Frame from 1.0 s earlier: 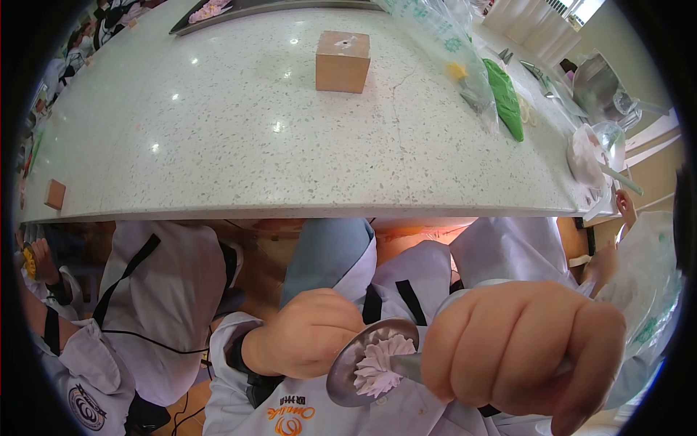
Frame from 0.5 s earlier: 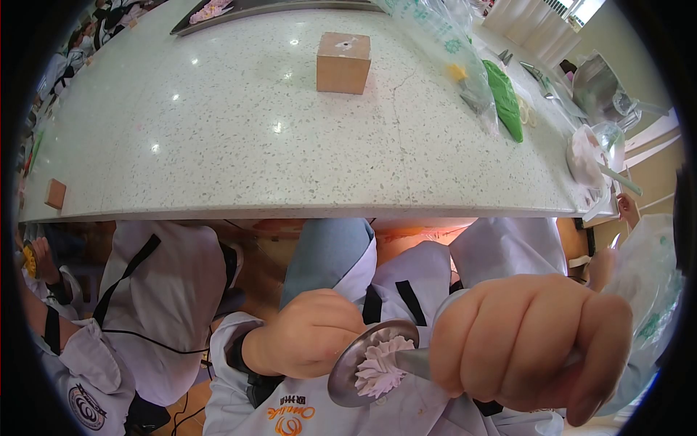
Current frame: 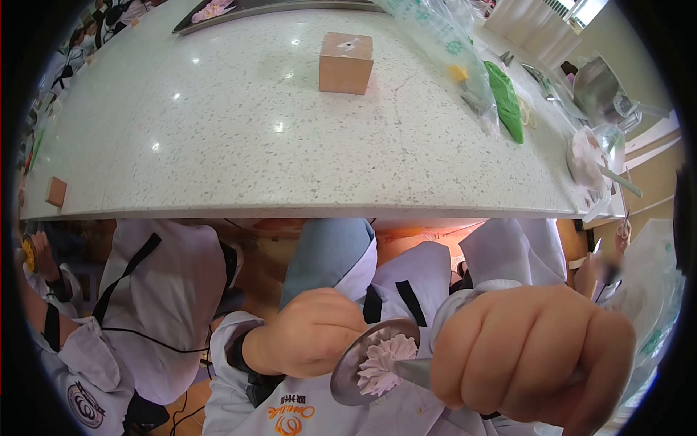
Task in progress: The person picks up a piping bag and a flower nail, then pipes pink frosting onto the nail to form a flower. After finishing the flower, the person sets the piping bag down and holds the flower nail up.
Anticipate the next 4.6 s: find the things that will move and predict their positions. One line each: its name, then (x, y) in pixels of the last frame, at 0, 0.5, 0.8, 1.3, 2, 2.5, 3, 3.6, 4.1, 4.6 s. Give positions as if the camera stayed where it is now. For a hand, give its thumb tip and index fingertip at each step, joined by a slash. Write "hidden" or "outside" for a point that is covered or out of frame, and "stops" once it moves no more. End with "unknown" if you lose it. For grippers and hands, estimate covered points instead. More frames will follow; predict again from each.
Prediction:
metal flower nail with pink frosting flower: (377, 362) (371, 354) (330, 332) (285, 292) (219, 261) (289, 305) (370, 335) (375, 342) stops
clear piping bag of pink frosting with metal tip: (420, 372) (420, 373) (442, 431) (453, 406) (444, 395) (423, 368) (435, 338) (418, 344) (421, 340) (425, 345)
left hand: (352, 357)/(361, 342) (352, 354)/(364, 333) (335, 325)/(359, 334) (278, 280)/(299, 295) (205, 257)/(203, 234) (267, 301)/(287, 279) (363, 361)/(373, 312) (365, 363)/(377, 321) stops

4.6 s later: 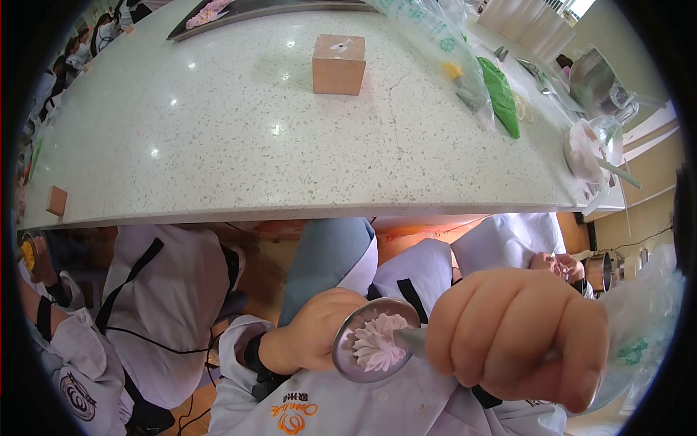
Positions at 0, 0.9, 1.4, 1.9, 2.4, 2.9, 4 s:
clear piping bag of pink frosting with metal tip: (417, 341) (430, 354) (411, 344) (404, 344) (401, 345) (408, 347) (436, 332)
right hand: (579, 395)/(569, 400) (603, 390)/(568, 388) (597, 391)/(518, 377) (598, 393)/(509, 387) (603, 382)/(505, 380) (617, 370)/(526, 375) (620, 332)/(551, 348)

